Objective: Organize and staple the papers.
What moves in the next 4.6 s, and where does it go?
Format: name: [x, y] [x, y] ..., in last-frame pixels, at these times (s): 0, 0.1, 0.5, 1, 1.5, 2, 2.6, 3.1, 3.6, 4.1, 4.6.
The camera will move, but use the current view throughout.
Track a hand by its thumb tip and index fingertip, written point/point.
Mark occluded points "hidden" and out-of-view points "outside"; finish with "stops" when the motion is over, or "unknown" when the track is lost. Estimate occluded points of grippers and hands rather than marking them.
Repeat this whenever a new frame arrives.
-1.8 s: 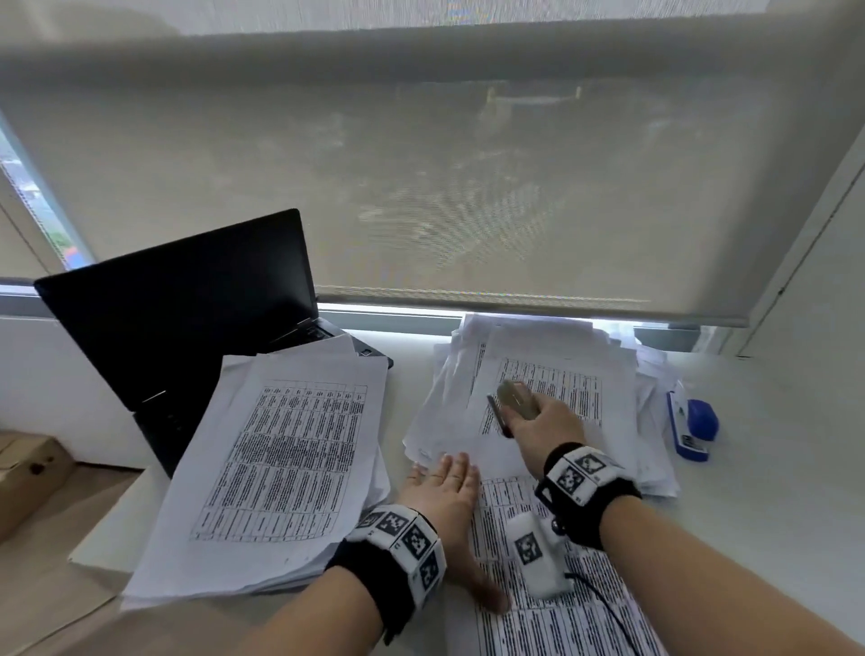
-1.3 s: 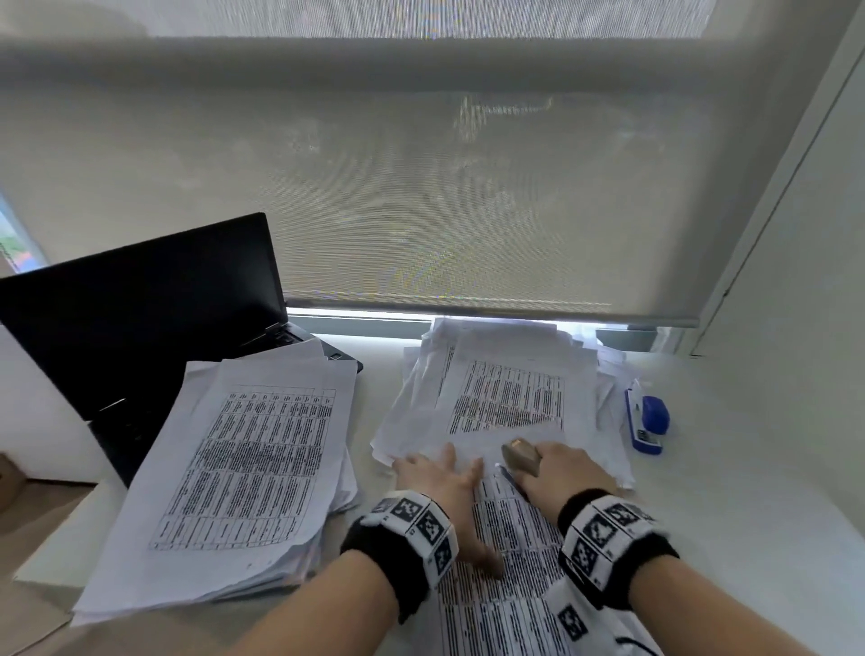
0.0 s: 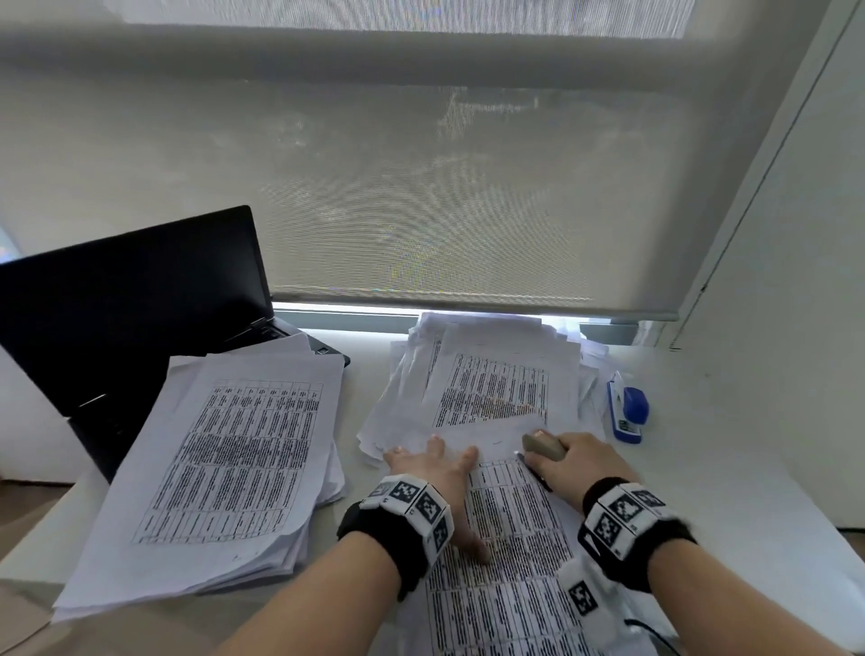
tan metal stapler: [543, 448] [537, 440] [519, 434] [512, 422] [512, 420] [557, 420] outside hidden hidden hidden hidden
set of printed sheets: [504, 552] [504, 552] [504, 552] [504, 552] [504, 552] [504, 552] [526, 601] [513, 566] stops
left hand: [489, 561]/[473, 444] [488, 561]/[477, 445] [487, 559]/[477, 445] [485, 560]/[476, 445] [487, 557]/[476, 443] [489, 555]/[476, 441] outside/[627, 547] outside/[629, 540] outside/[627, 540] outside/[629, 541] outside/[630, 541]
right hand: [524, 453]/[544, 459] [514, 442]/[540, 453] [504, 441]/[532, 445] [490, 427]/[522, 437] [487, 422]/[518, 435] [529, 423]/[556, 440] outside outside outside outside outside

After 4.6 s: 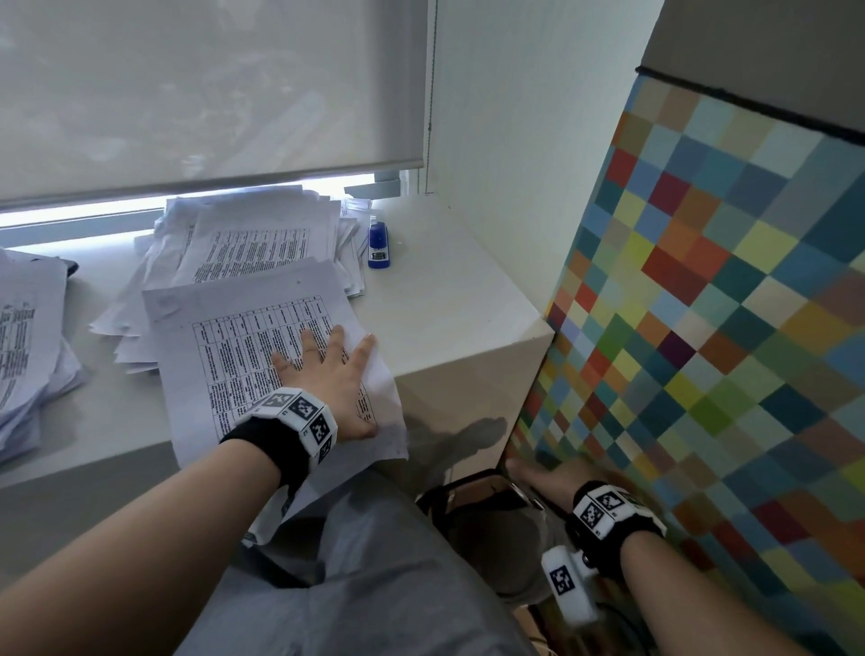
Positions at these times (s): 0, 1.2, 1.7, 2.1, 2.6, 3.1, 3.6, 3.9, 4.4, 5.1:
blue and white stapler: [378, 243] [370, 230] [351, 194] [336, 291] [339, 296] [330, 186] [309, 193] [303, 200] [324, 211] [322, 215]
set of printed sheets: [270, 381] [303, 377] [296, 366] [279, 372] [288, 373] [246, 284] [189, 214] [194, 223] [218, 227] [206, 226]
left hand: [383, 426]/[368, 330] [273, 343]/[276, 282] [277, 349]/[235, 260] [257, 336]/[214, 272] [231, 335]/[216, 345] [173, 215]/[160, 222] [97, 151]/[63, 146] [113, 148]/[62, 142] [91, 148]/[80, 155] [76, 123]/outside
right hand: [505, 458]/[550, 476] [343, 244]/[362, 232] [330, 210]/[339, 196] [326, 298]/[315, 290] [328, 299]/[316, 295] [297, 198]/[285, 188] [266, 215]/[277, 195] [265, 224]/[274, 191] [280, 236]/[292, 213] [276, 237]/[286, 217]

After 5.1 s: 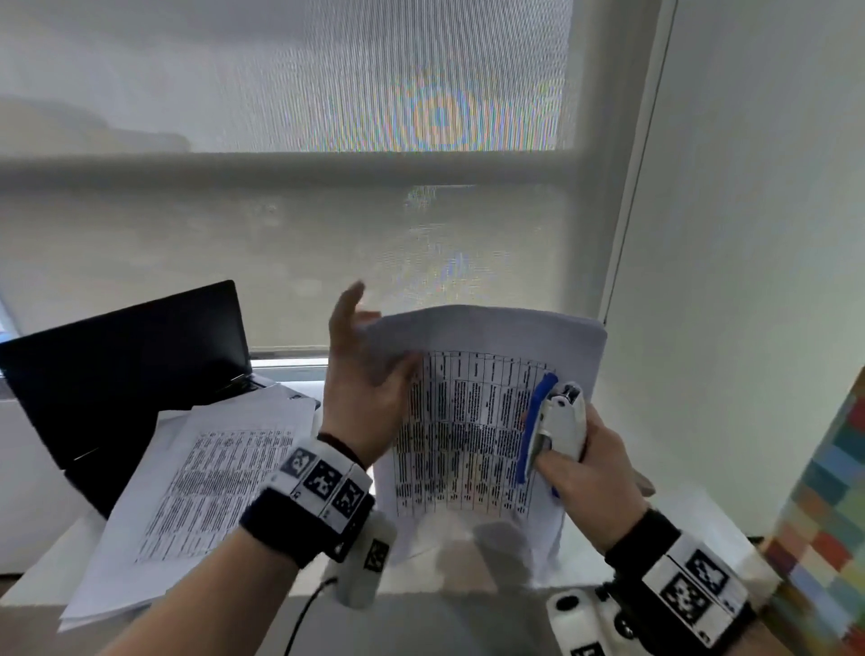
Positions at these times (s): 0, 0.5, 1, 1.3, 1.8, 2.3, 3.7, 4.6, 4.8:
tan metal stapler: [645, 484] [645, 484] [645, 484] [645, 484] hidden hidden hidden [591, 467] [599, 478]
blue and white stapler: [554, 429] [557, 417] [563, 414] [621, 320] [502, 259] [478, 258] [542, 427] stops
set of printed sheets: [476, 433] [472, 429] [478, 430] [484, 435] [527, 470] [495, 481] [229, 483] stops
set of printed sheets: [448, 396] [448, 396] [448, 396] [448, 396] [448, 396] [448, 396] [448, 396] [443, 421] [445, 418]
left hand: [416, 358]/[369, 291] [382, 323]/[394, 298] [417, 386]/[424, 376] [422, 384]/[431, 373] [468, 399]/[468, 397] [437, 414]/[445, 408] [344, 547]/[370, 457] [437, 509]/[432, 477] [437, 484]/[437, 486]
right hand: [532, 454]/[537, 436] [532, 442]/[546, 433] [544, 444]/[536, 421] [570, 321]/[589, 315] [467, 244]/[482, 248] [445, 236]/[462, 245] [532, 402]/[544, 416] [584, 462]/[599, 449] [592, 480]/[602, 460]

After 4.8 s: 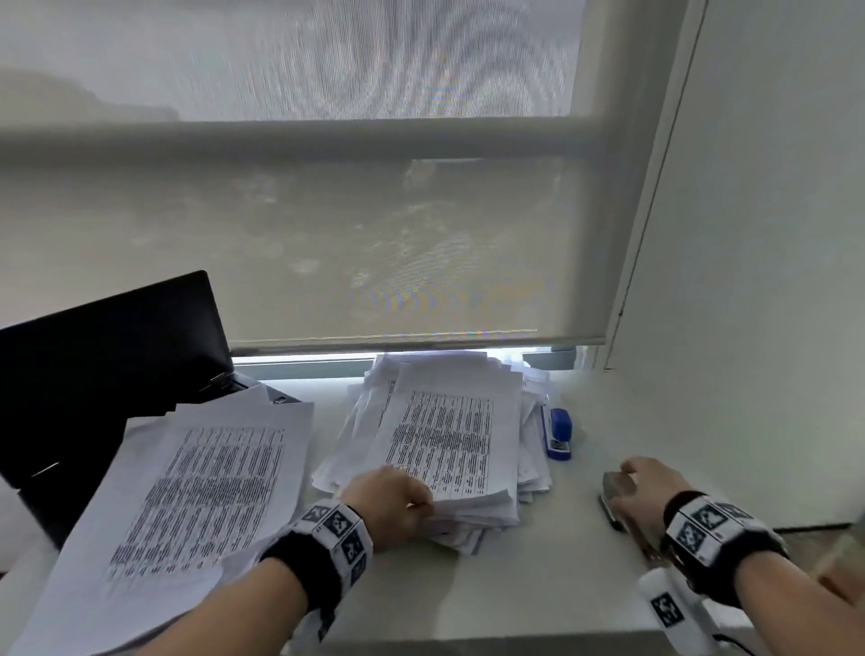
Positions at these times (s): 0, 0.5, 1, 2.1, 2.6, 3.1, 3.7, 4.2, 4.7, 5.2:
tan metal stapler: [620, 500] [621, 457] [494, 495] [425, 464] [487, 464] [488, 463] [482, 435] [518, 467] [509, 454] [509, 456]
set of printed sheets: [443, 440] [458, 532] [488, 583] [480, 576] [496, 570] stops
left hand: [434, 511]/[435, 511] [481, 553]/[469, 556] [437, 571]/[416, 481] [433, 576]/[407, 479] [454, 563]/[403, 492] [468, 578]/[444, 475] [464, 577]/[438, 478] [497, 570]/[479, 471] [498, 568]/[479, 479] [467, 504]/[434, 436]
right hand: [610, 500]/[620, 475] [597, 453]/[596, 415] [475, 487]/[474, 456] [405, 450]/[422, 461] [460, 467]/[477, 463] [471, 461]/[486, 470] [462, 430]/[476, 438] [494, 466]/[514, 470] [493, 444]/[511, 459] [494, 449]/[508, 462]

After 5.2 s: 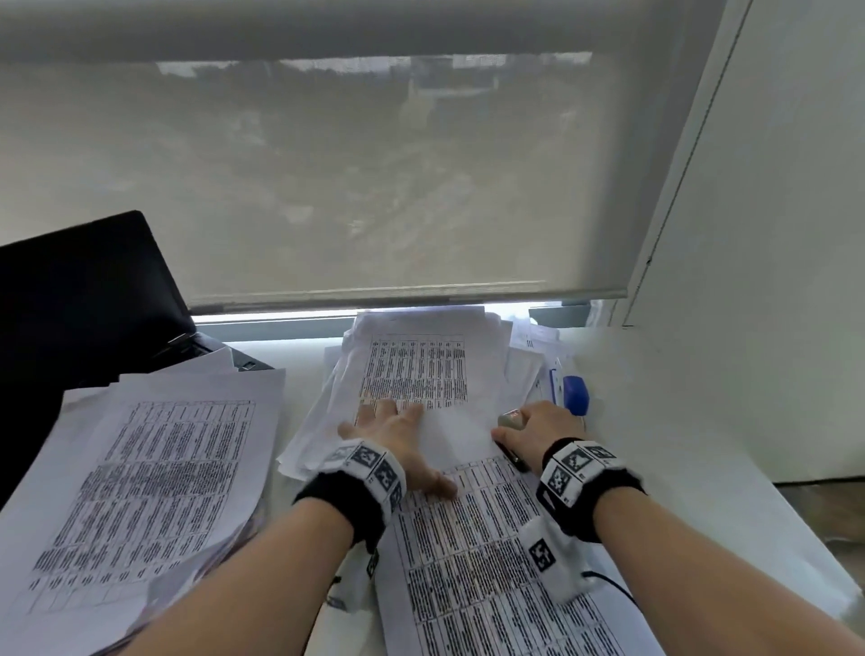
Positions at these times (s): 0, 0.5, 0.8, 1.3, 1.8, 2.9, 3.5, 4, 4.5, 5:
tan metal stapler: [512, 431] [508, 430] [492, 414] [579, 501] outside hidden [795, 601] [618, 471] hidden hidden
blue and white stapler: [573, 394] [573, 394] [573, 394] [573, 394] [573, 394] [573, 394] [573, 394] [573, 394] [563, 390] [580, 364]
set of printed sheets: [493, 561] [493, 561] [493, 561] [493, 563] [508, 609] [530, 627] [515, 605] [463, 557] [444, 508] [450, 547]
left hand: [463, 493]/[425, 409] [459, 495]/[431, 412] [458, 498]/[429, 415] [459, 495]/[422, 416] [428, 462]/[416, 477] [473, 452]/[464, 471] [435, 436]/[425, 445] [366, 431]/[356, 428] [360, 422]/[350, 419] [358, 446]/[345, 433]
right hand: [496, 427]/[512, 441] [489, 424]/[511, 439] [476, 405]/[494, 418] [541, 460]/[550, 466] [719, 638]/outside outside [786, 623]/[806, 612] [613, 435]/[637, 440] [569, 371]/[572, 384] [555, 377]/[560, 362]

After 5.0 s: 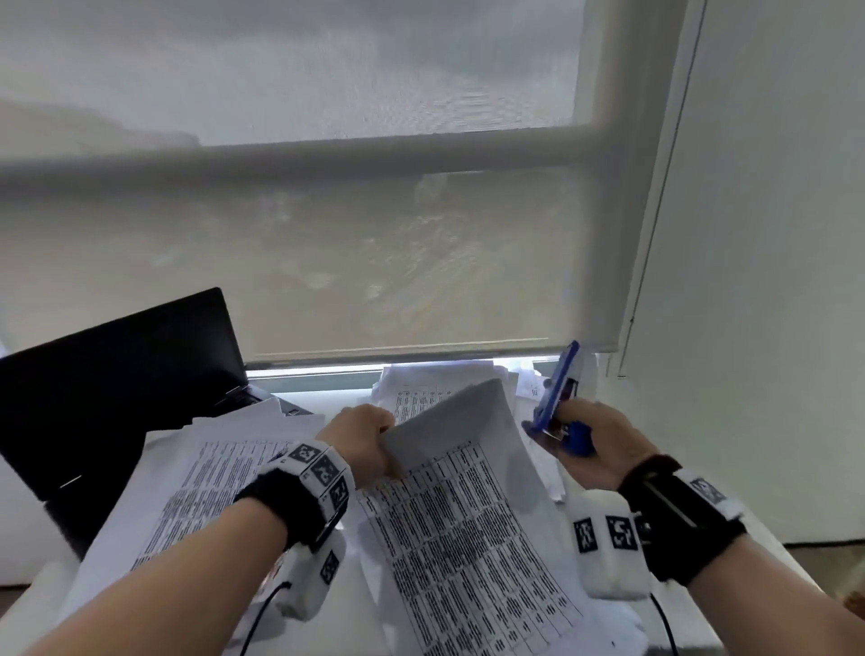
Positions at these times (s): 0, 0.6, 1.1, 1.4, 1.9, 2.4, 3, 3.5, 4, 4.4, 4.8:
blue and white stapler: [564, 399] [544, 416] [575, 403] [550, 417] [546, 430] [554, 430] [550, 438] [554, 443] [626, 335] [562, 249] [473, 274]
set of printed sheets: [466, 548] [482, 537] [448, 456] [452, 451] [445, 465] [436, 469] [445, 485] [462, 474] [470, 488] [514, 521] [525, 526]
left hand: [391, 468]/[383, 455] [385, 433]/[363, 420] [397, 382]/[365, 367] [406, 392]/[368, 369] [382, 406]/[363, 385] [365, 403]/[356, 383] [376, 403]/[367, 386] [395, 413]/[374, 400] [392, 414]/[384, 400] [429, 428]/[428, 409] [446, 444]/[435, 419]
right hand: [544, 409]/[547, 396] [542, 450]/[530, 425] [553, 441]/[529, 377] [534, 454]/[521, 400] [521, 460]/[524, 437] [519, 447]/[539, 454] [520, 473]/[528, 433] [526, 456]/[536, 399] [586, 362]/[616, 335] [499, 258]/[550, 220] [424, 259]/[463, 257]

